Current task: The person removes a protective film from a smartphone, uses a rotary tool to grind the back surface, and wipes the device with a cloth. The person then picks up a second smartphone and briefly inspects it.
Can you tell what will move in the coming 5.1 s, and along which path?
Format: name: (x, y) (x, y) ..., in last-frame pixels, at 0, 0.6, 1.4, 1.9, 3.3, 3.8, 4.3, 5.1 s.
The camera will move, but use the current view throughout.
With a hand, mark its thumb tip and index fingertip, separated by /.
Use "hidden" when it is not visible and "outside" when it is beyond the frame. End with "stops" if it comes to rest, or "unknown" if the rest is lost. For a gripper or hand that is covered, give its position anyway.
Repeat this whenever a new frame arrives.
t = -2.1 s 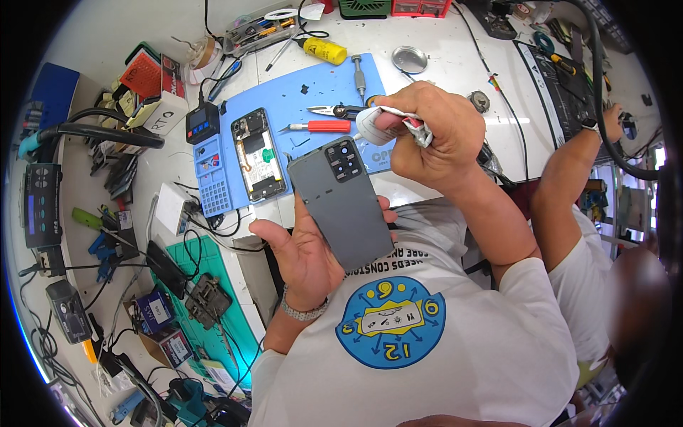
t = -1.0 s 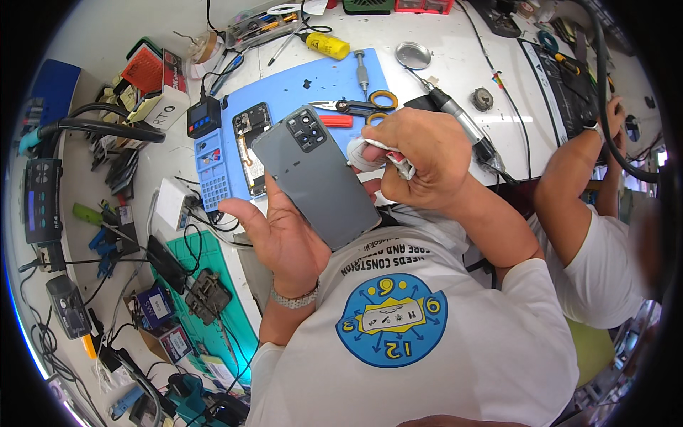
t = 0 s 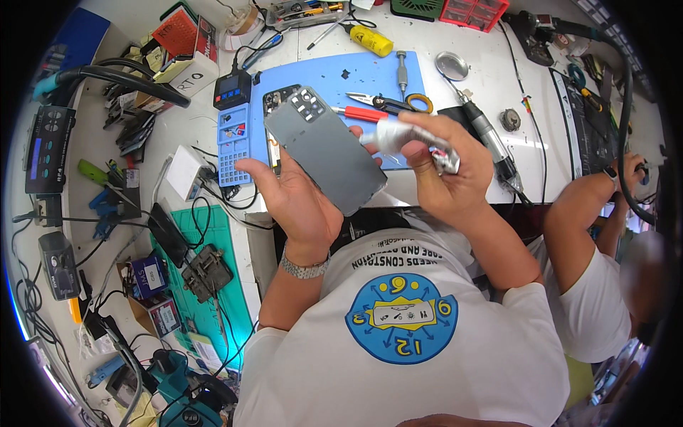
phone back cover: (326, 151) (369, 145) (409, 144) (419, 133) (436, 145) (437, 147) (436, 148) (337, 153)
smartphone body: (272, 133) (272, 133) (272, 133) (272, 133) (272, 133) (288, 128) (288, 128) (303, 175)
white and red glue tube: (409, 140) (468, 97) stops
left hand: (231, 164)/(317, 110) (278, 139)/(371, 105) (357, 155)/(392, 132) (325, 155)/(333, 153) (256, 120)/(246, 122) (268, 119)/(255, 124) (296, 127)/(265, 122) (292, 163)/(294, 125)
right hand: (404, 148)/(403, 117) (444, 155)/(401, 166) (451, 150)/(398, 147) (467, 134)/(418, 127) (467, 170)/(437, 137) (465, 177)/(440, 137) (457, 183)/(437, 137) (359, 204)/(356, 147)

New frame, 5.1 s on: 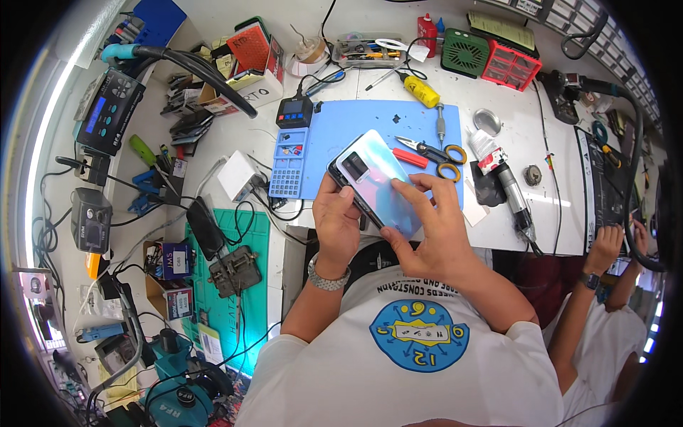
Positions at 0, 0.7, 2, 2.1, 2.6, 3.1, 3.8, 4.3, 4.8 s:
phone back cover: (382, 186) (378, 188) (393, 223) (391, 219) (380, 219) (414, 230) (425, 216) (421, 223) (400, 216)
smartphone body: (357, 196) (374, 192) (394, 201) (390, 200) (381, 203) (413, 210) (422, 213) (419, 220) (401, 211)
left hand: (344, 187)/(350, 156) (350, 179)/(361, 160) (363, 207)/(379, 198) (359, 204)/(377, 198) (354, 204)/(372, 198) (404, 224)/(402, 213) (410, 235)/(407, 224) (407, 239)/(401, 225) (370, 208)/(368, 188)
right hand: (393, 233)/(399, 184) (392, 229)/(399, 185) (412, 207)/(414, 194) (408, 211)/(412, 195) (394, 218)/(397, 197) (410, 210)/(411, 199) (423, 219)/(425, 205) (433, 214)/(440, 200) (439, 200)/(443, 203)

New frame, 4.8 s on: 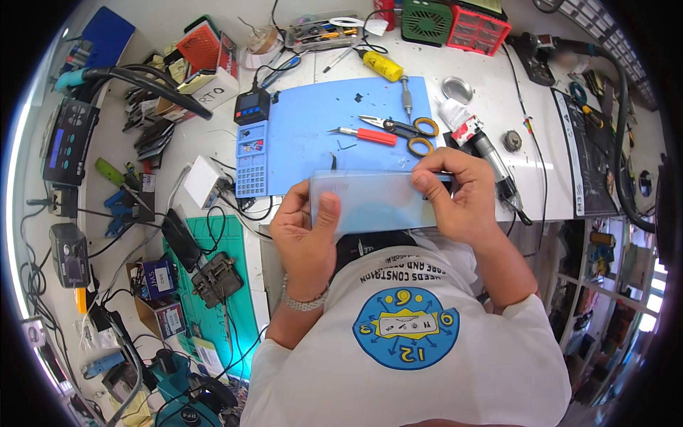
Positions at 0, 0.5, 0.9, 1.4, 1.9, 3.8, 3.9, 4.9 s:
phone back cover: (370, 202) (354, 202) (354, 208) (362, 221) (364, 224) hidden hidden hidden
smartphone body: (370, 196) (354, 202) (354, 208) (362, 221) (364, 224) (449, 283) (451, 286) (569, 247)
left hand: (335, 198)/(332, 176) (331, 184)/(321, 169) (344, 195)/(324, 176) (320, 203)/(341, 179) (331, 202)/(341, 182) (430, 253)/(475, 267) (436, 256)/(477, 271) (546, 239)/(535, 228)
right hand: (410, 179)/(416, 182) (383, 202)/(400, 215) (371, 190)/(390, 192) (371, 179)/(374, 176) (371, 190)/(374, 177) (480, 253)/(478, 242) (482, 258)/(480, 247) (596, 242)/(599, 237)

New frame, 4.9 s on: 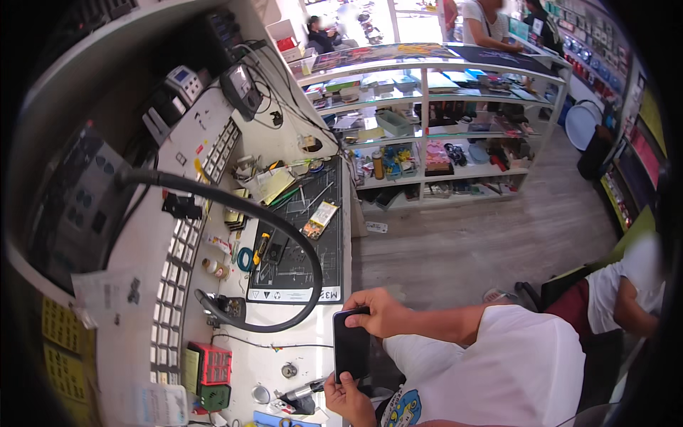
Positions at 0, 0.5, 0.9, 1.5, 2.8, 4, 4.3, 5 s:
smartphone body: (351, 346) (398, 289) (355, 305) (316, 425) (457, 166) (476, 71) (485, 59) (518, 58)
left hand: (344, 371)/(341, 368) (376, 324)/(371, 314) (313, 402)/(330, 399) outside (459, 166)/(447, 164) (471, 64)/(485, 72) (480, 60)/(483, 66) (507, 48)/(520, 66)
right hand: (344, 322)/(341, 314) (411, 258)/(408, 248) (356, 286)/(350, 284) (296, 413)/(288, 414) (458, 143)/(449, 134) (528, 42)/(517, 43) (492, 53)/(497, 55) (529, 52)/(528, 54)

